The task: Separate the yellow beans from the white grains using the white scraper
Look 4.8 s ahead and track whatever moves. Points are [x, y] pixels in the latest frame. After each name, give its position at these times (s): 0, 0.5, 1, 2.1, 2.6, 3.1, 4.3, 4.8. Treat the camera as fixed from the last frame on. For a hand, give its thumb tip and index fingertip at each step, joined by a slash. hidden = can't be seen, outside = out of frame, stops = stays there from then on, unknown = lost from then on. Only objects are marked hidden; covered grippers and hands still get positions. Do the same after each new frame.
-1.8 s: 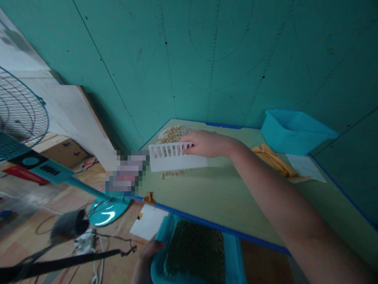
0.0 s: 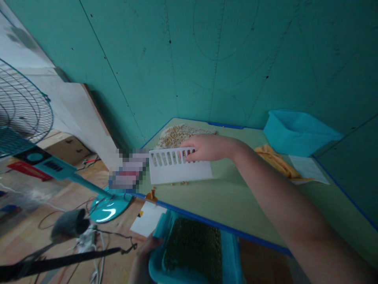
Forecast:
white slotted scraper: [180, 166] [182, 167] [179, 174] [190, 183] [194, 189] [194, 199] [192, 167] [190, 171]
teal tray holding green and yellow beans: [194, 251] [188, 246] [175, 240] [183, 244] [183, 240] [185, 244] [176, 246] [176, 244]
left hand: [157, 233]/[161, 214] [157, 236]/[158, 222] [146, 232]/[148, 217] [152, 234]/[157, 218] [153, 229]/[159, 212] [155, 229]/[159, 218] [145, 238]/[146, 228] [145, 236]/[151, 220]
right hand: [188, 161]/[184, 161] [188, 161]/[185, 161] [185, 167]/[183, 166] [197, 175]/[196, 172] [201, 182]/[201, 178] [202, 193]/[201, 188] [199, 160]/[198, 158] [197, 165]/[195, 161]

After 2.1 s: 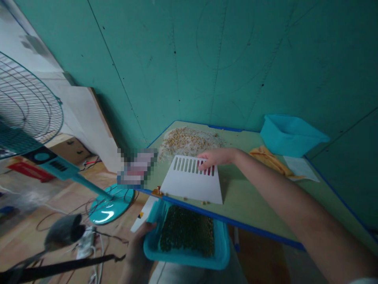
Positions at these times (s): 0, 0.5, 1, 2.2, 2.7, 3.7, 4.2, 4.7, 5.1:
white slotted scraper: [193, 179] [197, 184] [198, 193] [195, 165] [193, 169] [191, 171] [199, 185] [198, 188] [180, 216]
teal tray holding green and yellow beans: [187, 234] [187, 231] [190, 234] [181, 236] [181, 235] [174, 229] [186, 234] [190, 239] [186, 244]
left hand: [160, 225]/[163, 211] [160, 221]/[165, 206] [162, 220]/[165, 211] [153, 228]/[154, 220] [152, 227]/[158, 213] [147, 224]/[152, 214] [158, 223]/[163, 211] [164, 225]/[168, 210] [162, 226]/[163, 218]
right hand: [200, 172]/[199, 169] [204, 178]/[203, 175] [205, 188]/[204, 184] [202, 159]/[201, 157] [200, 163]/[197, 160] [196, 165]/[194, 163] [205, 179]/[207, 175] [206, 183]/[210, 183] [202, 235]/[196, 233]

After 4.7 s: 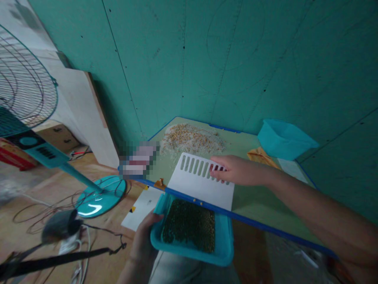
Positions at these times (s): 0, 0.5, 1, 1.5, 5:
white slotted scraper: [203, 181] [185, 205] [186, 173] [197, 156] [201, 147]
left hand: [165, 215]/[169, 201] [163, 216]/[165, 208] [163, 218]/[166, 207] [164, 217]/[162, 212] [165, 215]/[163, 219]
right hand: [210, 176]/[214, 176] [206, 223]/[201, 221] [196, 184]/[192, 182] [215, 161]/[211, 161] [207, 142]/[206, 144]

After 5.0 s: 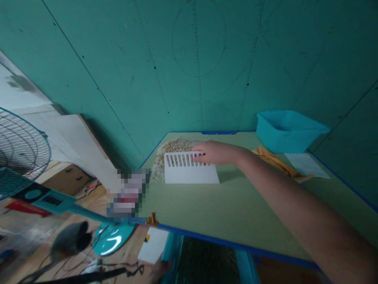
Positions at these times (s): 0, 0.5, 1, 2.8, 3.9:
white slotted scraper: [190, 168] [185, 175] [155, 208] [195, 147] [191, 155]
left hand: [171, 253]/[169, 258] [173, 257]/[175, 245] [166, 241]/[169, 249] unknown
right hand: [195, 161]/[196, 163] [195, 178]/[193, 179] [170, 216]/[169, 216] [204, 147]/[203, 148] [197, 151]/[195, 152]

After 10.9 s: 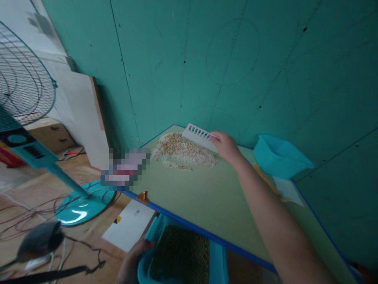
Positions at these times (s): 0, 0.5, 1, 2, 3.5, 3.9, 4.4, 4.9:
white slotted scraper: [201, 137] [191, 148] [186, 161] [192, 156] [195, 164] [194, 166] [195, 164] [192, 167]
left hand: [155, 240]/[156, 231] [157, 240]/[159, 223] [157, 241]/[159, 229] [159, 241]/[163, 227] [159, 242]/[164, 227] [157, 241]/[162, 228] [158, 243]/[164, 227] [158, 244]/[161, 233]
right hand: [210, 137]/[207, 135] [203, 158]/[195, 156] [195, 171]/[190, 170] [201, 152]/[197, 152] [204, 156]/[202, 158] [204, 158]/[202, 159] [204, 157]/[202, 157] [200, 159]/[198, 159]

